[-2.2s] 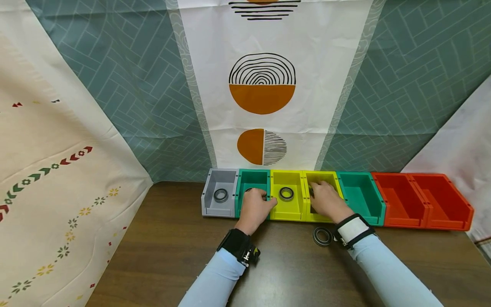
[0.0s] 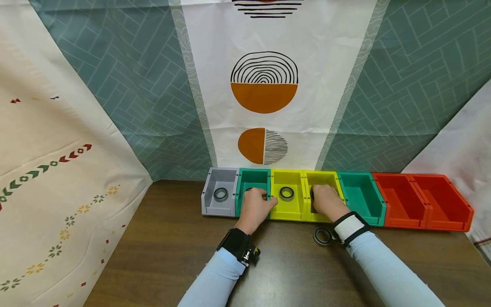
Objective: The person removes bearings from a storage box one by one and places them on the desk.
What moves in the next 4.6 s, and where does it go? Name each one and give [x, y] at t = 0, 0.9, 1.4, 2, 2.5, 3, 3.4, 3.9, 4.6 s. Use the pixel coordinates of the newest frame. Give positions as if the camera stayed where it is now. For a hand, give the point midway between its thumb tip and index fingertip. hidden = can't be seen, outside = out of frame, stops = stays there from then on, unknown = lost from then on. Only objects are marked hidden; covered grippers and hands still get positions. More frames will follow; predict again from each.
black and silver ball bearing: [315, 194] [319, 197] [322, 198] [319, 198] [312, 201] [305, 213] [302, 221] [299, 229] [298, 234]
right hand: [312, 198] [314, 205] [316, 204] [312, 199] [305, 203] [299, 213] [295, 222] [293, 230] [296, 240]

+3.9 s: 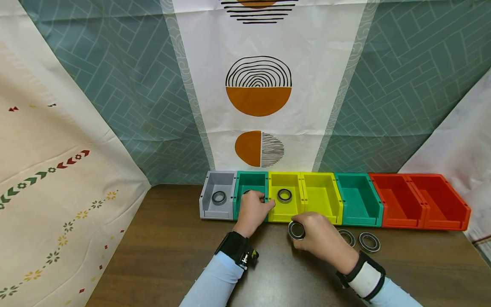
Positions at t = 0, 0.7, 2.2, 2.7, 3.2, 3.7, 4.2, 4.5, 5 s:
left hand: [269, 202] [268, 203] [269, 203] [269, 203] [268, 205] [269, 203] [270, 194] [283, 185] [293, 192]
right hand: [291, 231] [293, 242] [294, 225] [329, 190] [337, 199] stops

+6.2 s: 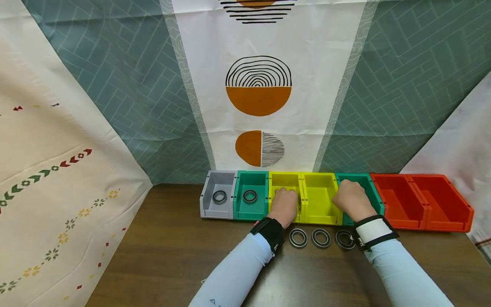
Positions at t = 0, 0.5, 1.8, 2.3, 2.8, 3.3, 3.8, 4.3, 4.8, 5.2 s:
black and silver ball bearing: hidden hidden [281, 203] [274, 214] [275, 226] [276, 232] stops
left hand: [292, 202] [290, 202] [287, 204] [281, 214] [278, 226] [278, 234] [281, 237] [280, 239] [280, 237] [273, 219]

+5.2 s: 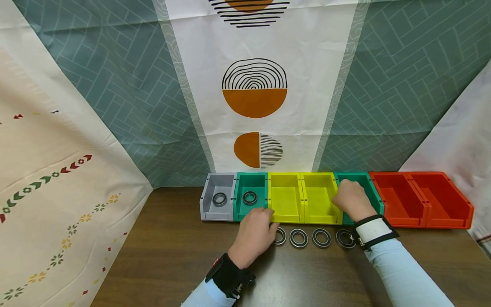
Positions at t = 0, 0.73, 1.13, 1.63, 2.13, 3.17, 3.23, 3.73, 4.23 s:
left hand: [273, 220] [257, 194] [258, 197] [257, 198] [256, 201] [257, 199] [257, 199] [257, 197] [257, 193]

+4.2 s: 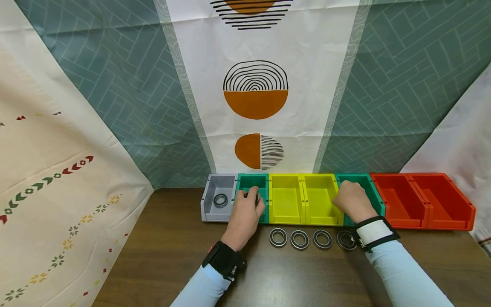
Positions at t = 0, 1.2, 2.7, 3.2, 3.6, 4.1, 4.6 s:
black and silver ball bearing: [252, 200] [252, 212] [255, 233] stops
left hand: [258, 195] [256, 210] [256, 235] [257, 235] [257, 235] [258, 236] [248, 217]

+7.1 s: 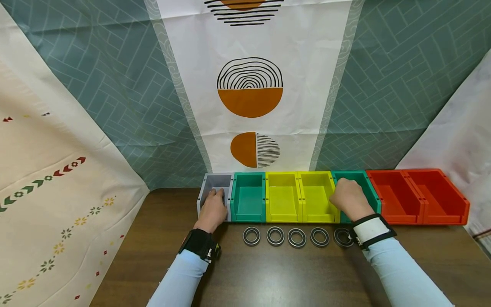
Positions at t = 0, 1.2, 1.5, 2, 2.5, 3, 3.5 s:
black and silver ball bearing: hidden [219, 199] [219, 199] [214, 195] [218, 198] [225, 202] [226, 211]
left hand: [221, 197] [220, 201] [220, 198] [220, 193] [222, 194] [232, 197] [231, 207]

